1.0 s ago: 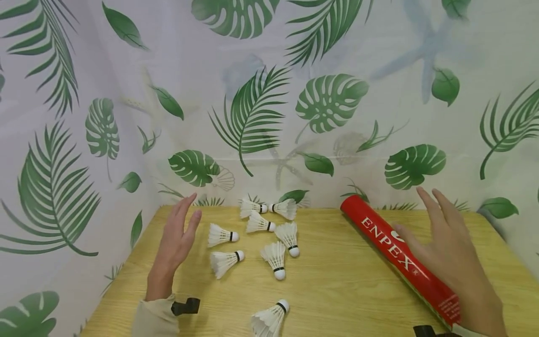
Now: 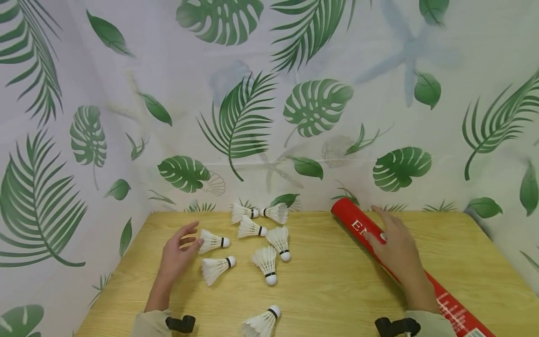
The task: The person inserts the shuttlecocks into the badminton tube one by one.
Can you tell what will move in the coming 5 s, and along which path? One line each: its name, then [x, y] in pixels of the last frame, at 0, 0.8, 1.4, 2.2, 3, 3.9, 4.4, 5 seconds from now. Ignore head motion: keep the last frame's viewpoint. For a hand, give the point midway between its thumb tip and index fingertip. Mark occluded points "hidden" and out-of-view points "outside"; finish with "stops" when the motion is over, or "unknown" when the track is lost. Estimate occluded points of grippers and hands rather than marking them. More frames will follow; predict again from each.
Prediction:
red shuttlecock tube: [392, 263] [398, 262] [399, 256] [396, 247] [385, 243] [401, 249] [404, 250] [408, 256]
white feather shuttlecock: [213, 242] [213, 243] [211, 241] [207, 223] [214, 213] [247, 192] [269, 183] [302, 188]
left hand: [215, 226] [221, 233] [217, 229] [209, 214] [214, 206] [245, 188] [266, 178] [298, 183]
right hand: [368, 216] [364, 224] [367, 218] [366, 205] [361, 206] [368, 216] [371, 217] [367, 222]

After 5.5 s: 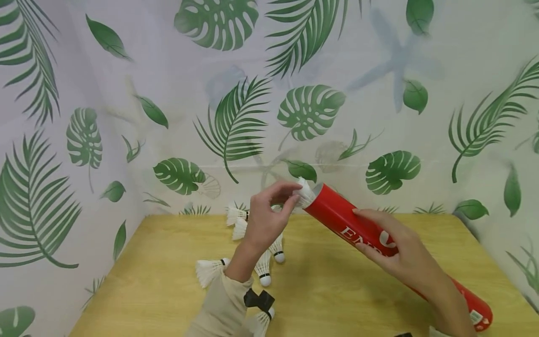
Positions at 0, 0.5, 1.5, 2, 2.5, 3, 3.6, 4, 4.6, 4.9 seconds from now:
left hand: [306, 190] [310, 189] [317, 200] [317, 202] [315, 203] [292, 208] [276, 223] [281, 233] [278, 232] [276, 232]

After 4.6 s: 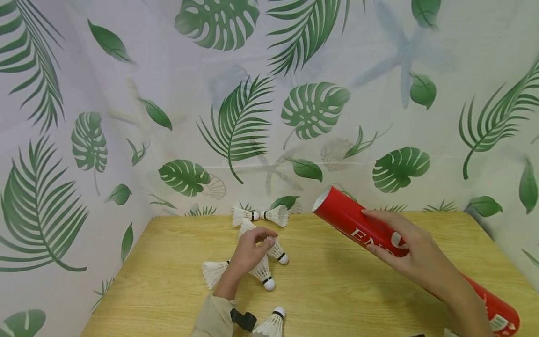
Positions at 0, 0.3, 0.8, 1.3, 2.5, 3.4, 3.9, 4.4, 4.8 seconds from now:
red shuttlecock tube: [410, 258] [410, 259] [410, 259] [409, 260] [405, 257] [401, 260] stops
white feather shuttlecock: [277, 251] [276, 251] [268, 231] [268, 225] [265, 179] [290, 203] [287, 187] [282, 187] [279, 191]
left hand: [284, 233] [282, 232] [273, 218] [270, 211] [283, 190] [309, 197] [313, 201] stops
right hand: [366, 226] [365, 226] [366, 226] [365, 226] [361, 226] [357, 229] [356, 228] stops

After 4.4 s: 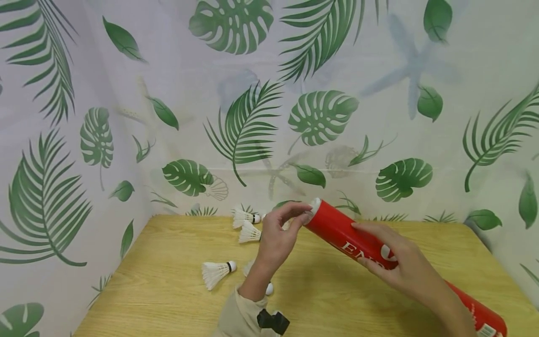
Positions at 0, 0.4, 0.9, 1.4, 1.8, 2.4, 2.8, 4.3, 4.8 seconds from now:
white feather shuttlecock: [263, 282] [263, 282] [263, 282] [263, 282] [263, 282] [263, 282] [266, 272] [279, 212] [285, 203]
left hand: [317, 208] [319, 209] [321, 210] [304, 213] [280, 227] [270, 247] [274, 255] [277, 214] [280, 205]

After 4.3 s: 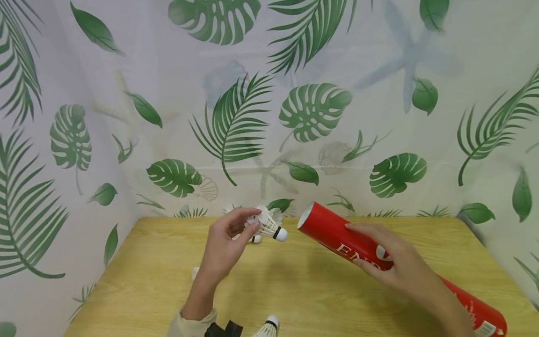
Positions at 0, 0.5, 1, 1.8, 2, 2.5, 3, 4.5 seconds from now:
red shuttlecock tube: [398, 268] [395, 268] [393, 268] [385, 275] [383, 275] [382, 275] [384, 274] [396, 271]
white feather shuttlecock: [269, 225] [274, 216] [276, 212] [286, 214] [290, 218] [288, 218] [292, 222] hidden
left hand: [269, 215] [272, 206] [273, 202] [279, 205] [287, 211] [295, 216] [300, 215] [221, 235]
right hand: [352, 238] [350, 238] [349, 237] [341, 239] [339, 243] [335, 244] [337, 244] [350, 238]

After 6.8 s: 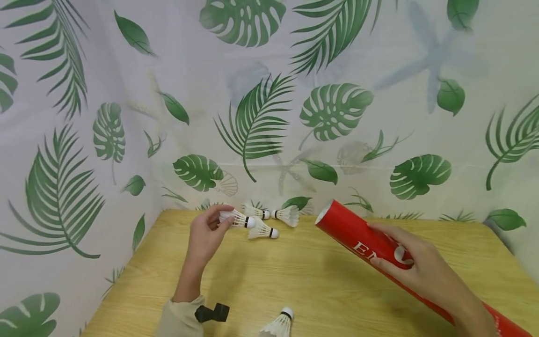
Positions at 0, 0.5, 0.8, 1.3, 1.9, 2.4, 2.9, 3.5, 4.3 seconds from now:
red shuttlecock tube: [416, 274] [412, 273] [409, 273] [404, 274] [398, 275] stops
white feather shuttlecock: [238, 219] [257, 209] [267, 206] [287, 209] [297, 215] [295, 218] [298, 221] [296, 221] hidden
left hand: [246, 210] [259, 202] [269, 199] [286, 202] [300, 209] [304, 215] [309, 215] [311, 215] [307, 213]
right hand: [369, 236] [366, 237] [365, 235] [359, 238] [352, 241] [350, 242] [348, 244] [347, 246] [352, 244]

